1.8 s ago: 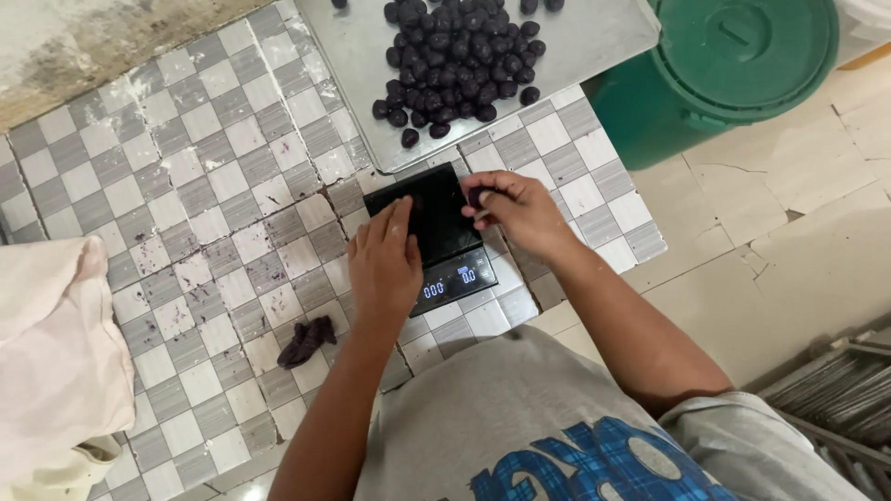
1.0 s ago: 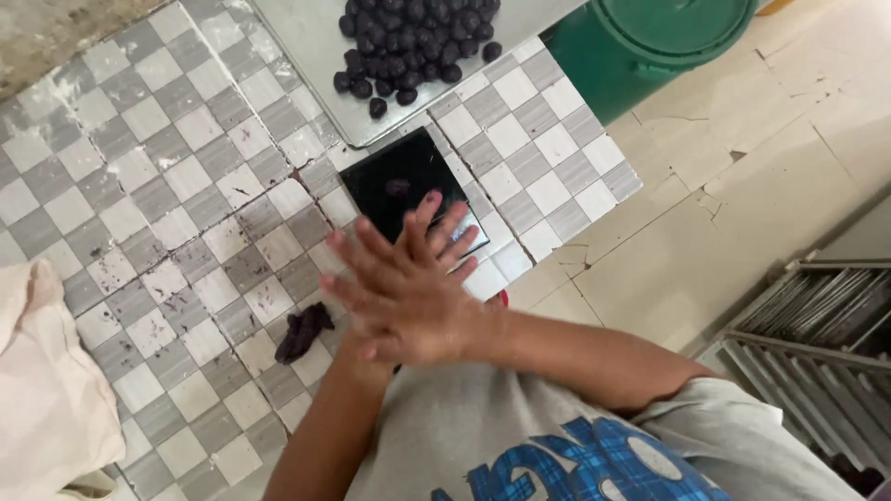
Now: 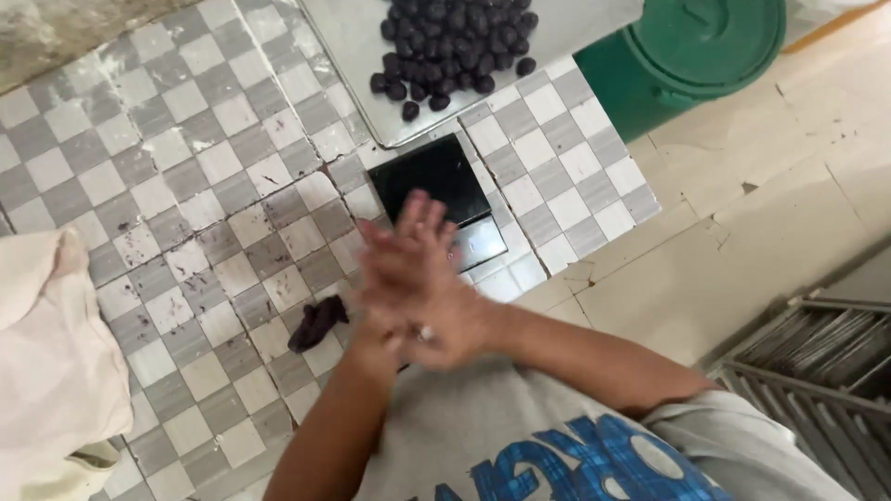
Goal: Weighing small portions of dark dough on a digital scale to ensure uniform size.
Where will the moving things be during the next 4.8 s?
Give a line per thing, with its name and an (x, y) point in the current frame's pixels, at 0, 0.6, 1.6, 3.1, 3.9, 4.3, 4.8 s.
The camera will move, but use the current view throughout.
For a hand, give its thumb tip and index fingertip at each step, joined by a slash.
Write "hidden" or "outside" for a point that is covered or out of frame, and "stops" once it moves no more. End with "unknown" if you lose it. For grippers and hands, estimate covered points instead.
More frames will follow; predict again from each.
dark purple dough lump: (317, 323) (317, 323) (317, 323) (364, 306) (327, 312) (325, 281) (323, 307)
left hand: (355, 224)/(413, 199) (318, 272)/(391, 242) (321, 259)/(257, 232) (363, 326)/(343, 300) (335, 319)/(327, 305) (363, 319)/(320, 282) (415, 291)/(396, 279)
right hand: (392, 309)/(366, 266) (359, 421)/(312, 305) (409, 245)/(401, 233) unknown

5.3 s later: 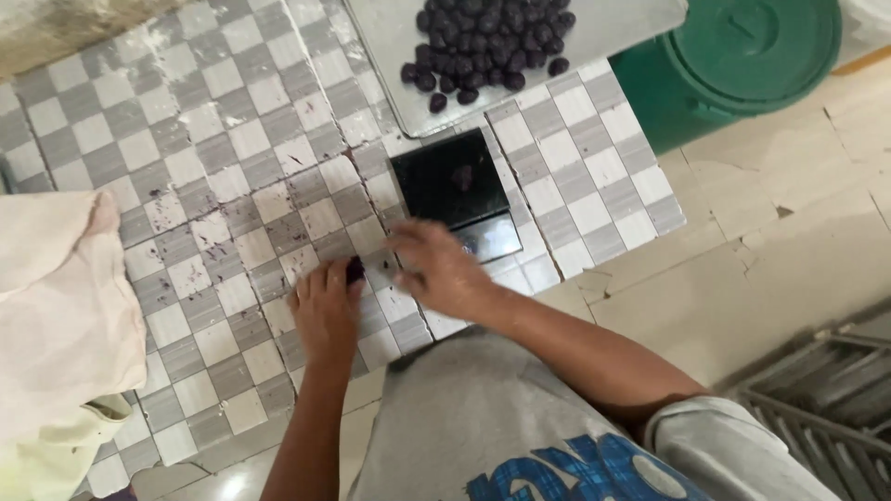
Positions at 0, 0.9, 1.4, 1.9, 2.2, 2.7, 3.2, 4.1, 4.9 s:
dark purple dough lump: (354, 270) (357, 294) (346, 295) (356, 286) (362, 280) (373, 270) (357, 285) (330, 302) (323, 313)
small dark dough portion: (462, 177) (462, 177) (467, 183) (468, 200) (469, 212) (470, 234) hidden hidden hidden
small dark dough portion: hidden (424, 239) (450, 174) stops
left hand: (362, 284)/(343, 262) (359, 298)/(354, 281) (366, 296)/(330, 268) (389, 290)/(392, 222) (334, 276)/(371, 198) (408, 259)/(365, 218) (370, 294)/(343, 273) (339, 305)/(330, 294) (353, 307)/(354, 306)
right hand: (400, 273)/(384, 241) (407, 240)/(391, 224) (459, 196)/(458, 175) (383, 227)/(425, 178) (376, 364)/(356, 281) (493, 201)/(459, 209) (426, 203)/(419, 185) (416, 192)/(411, 167) (410, 276)/(404, 266)

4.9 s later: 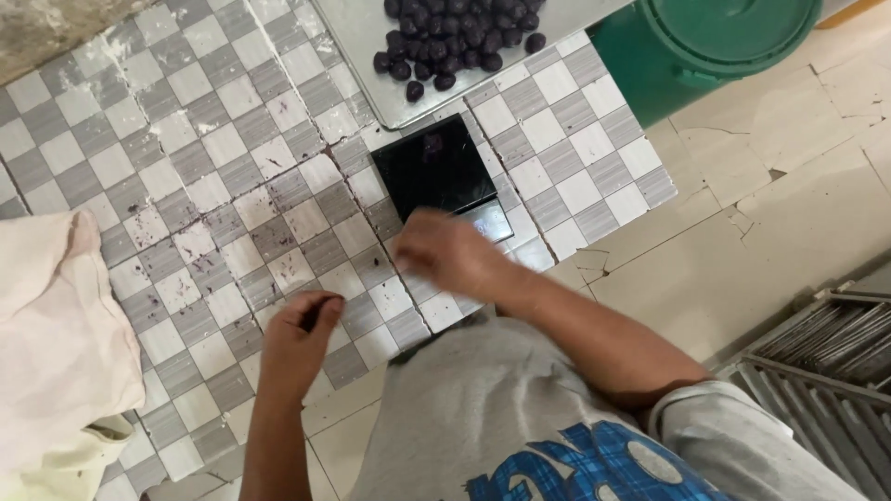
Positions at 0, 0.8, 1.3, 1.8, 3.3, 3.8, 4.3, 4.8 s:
dark purple dough lump: (312, 315) (309, 301) (307, 294) (307, 294) (307, 294) (319, 281) (352, 317) (357, 321)
left hand: (342, 306)/(343, 305) (325, 280)/(316, 261) (318, 240)/(382, 176) (374, 236)/(445, 167) (304, 257)/(360, 227) (331, 297)/(313, 274) (359, 313)/(347, 298) (372, 312)/(360, 303)
right hand: (397, 269)/(390, 260) (409, 177)/(409, 160) (373, 379)/(331, 266) (426, 210)/(481, 157) (269, 346)/(226, 356) (400, 217)/(397, 184) (347, 323)/(342, 303) (402, 266)/(395, 249)

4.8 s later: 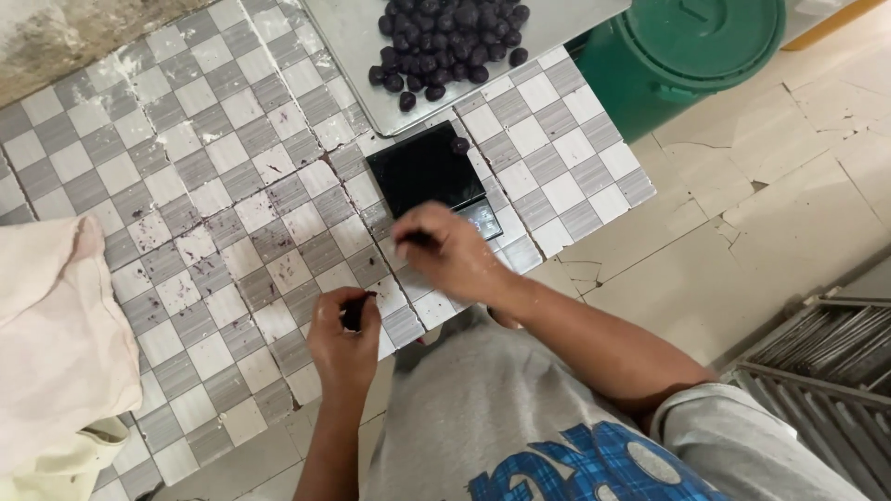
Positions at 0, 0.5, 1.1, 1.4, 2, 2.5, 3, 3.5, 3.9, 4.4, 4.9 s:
dark purple dough lump: (354, 312) (318, 310) (305, 307) (316, 310) (330, 284) (323, 279) (336, 264) stops
small dark dough ball: (459, 145) (455, 135) (522, 142) (497, 142) hidden hidden hidden hidden hidden hidden hidden
small dark dough portion: (416, 239) (398, 204) (398, 204) (398, 204) (398, 192) (397, 182) (406, 161) (406, 161) (370, 203) (323, 259) hidden
left hand: (368, 303)/(357, 293) (299, 310)/(312, 296) (303, 310)/(293, 296) (315, 311)/(306, 296) (332, 296)/(319, 279) (329, 294)/(321, 271) (330, 314)/(330, 292) (298, 313)/(297, 285) (237, 324)/(237, 289) (255, 221)/(308, 195) (360, 198)/(422, 155)
right hand: (397, 253)/(390, 237) (449, 161)/(439, 139) (521, 132)/(519, 123) (486, 164)/(485, 134) (344, 269)/(333, 257) (392, 192)/(382, 173) (451, 139)/(448, 121) (423, 154)/(417, 133) (393, 166)/(383, 144) (325, 251)/(312, 229) (421, 221)/(394, 170)

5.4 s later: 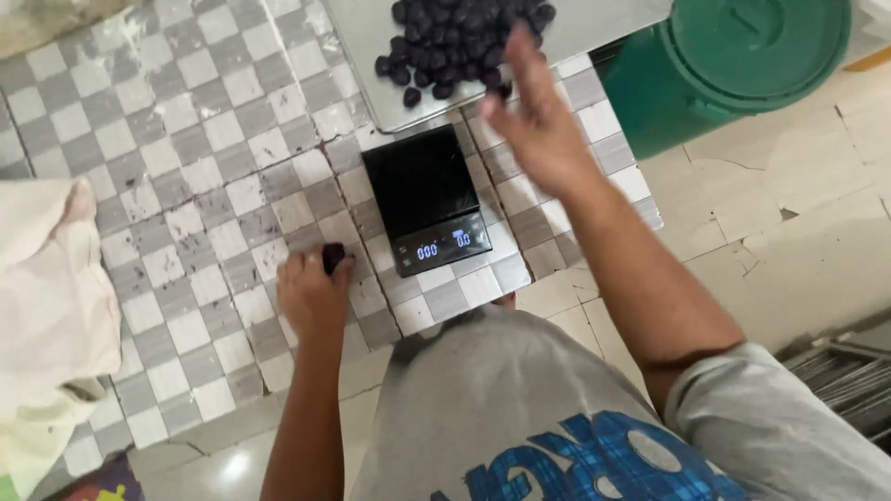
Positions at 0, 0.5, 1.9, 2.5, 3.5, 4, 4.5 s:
dark purple dough lump: (333, 256) (350, 264) (320, 226) hidden hidden hidden hidden
small dark dough ball: hidden hidden hidden (483, 127) (526, 171) (552, 97) (505, 121)
left hand: (352, 265)/(322, 257) (355, 264)/(339, 250) (308, 230)/(316, 218) (365, 185)/(369, 176) (359, 216)/(356, 206) (394, 211)/(387, 196) (378, 243)/(369, 229)
right hand: (480, 115)/(510, 55) (346, 267)/(340, 251) (431, 172)/(430, 145) (482, 144)/(476, 113) (529, 148)/(520, 138) (541, 107)/(533, 85) (465, 62)/(460, 38)

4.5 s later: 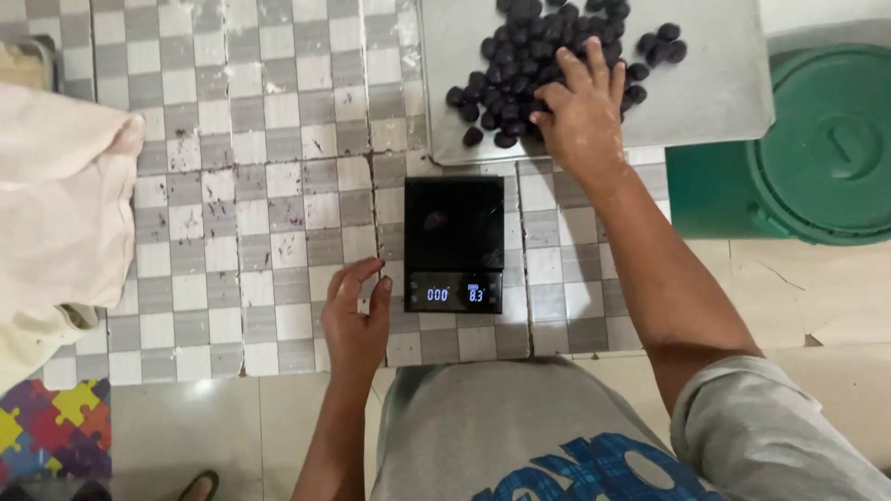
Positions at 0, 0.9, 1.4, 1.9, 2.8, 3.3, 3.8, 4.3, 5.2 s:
small dark dough portion: (434, 220) (313, 207) (345, 237) (417, 251) (411, 249) (426, 240) (412, 228) (398, 216) hidden
small dark dough ball: (551, 198) (432, 223) (448, 220) (439, 249) (479, 252) (508, 250) (584, 199) (453, 187) (450, 194)
left hand: (384, 280)/(380, 264) (308, 206)/(316, 191) (347, 243)/(356, 224) (425, 249)/(427, 244) (396, 255)/(405, 226) (416, 234)/(421, 234) (447, 238)/(420, 236) (406, 222)/(392, 229) (420, 230)/(405, 229)
right hand: (531, 122)/(535, 97) (490, 242)/(517, 211) (449, 242)/(453, 199) (432, 256)/(431, 231) (455, 262)/(457, 234) (482, 253)/(487, 229) (549, 196)/(557, 187) (494, 210)/(496, 181) (447, 214)/(449, 171)

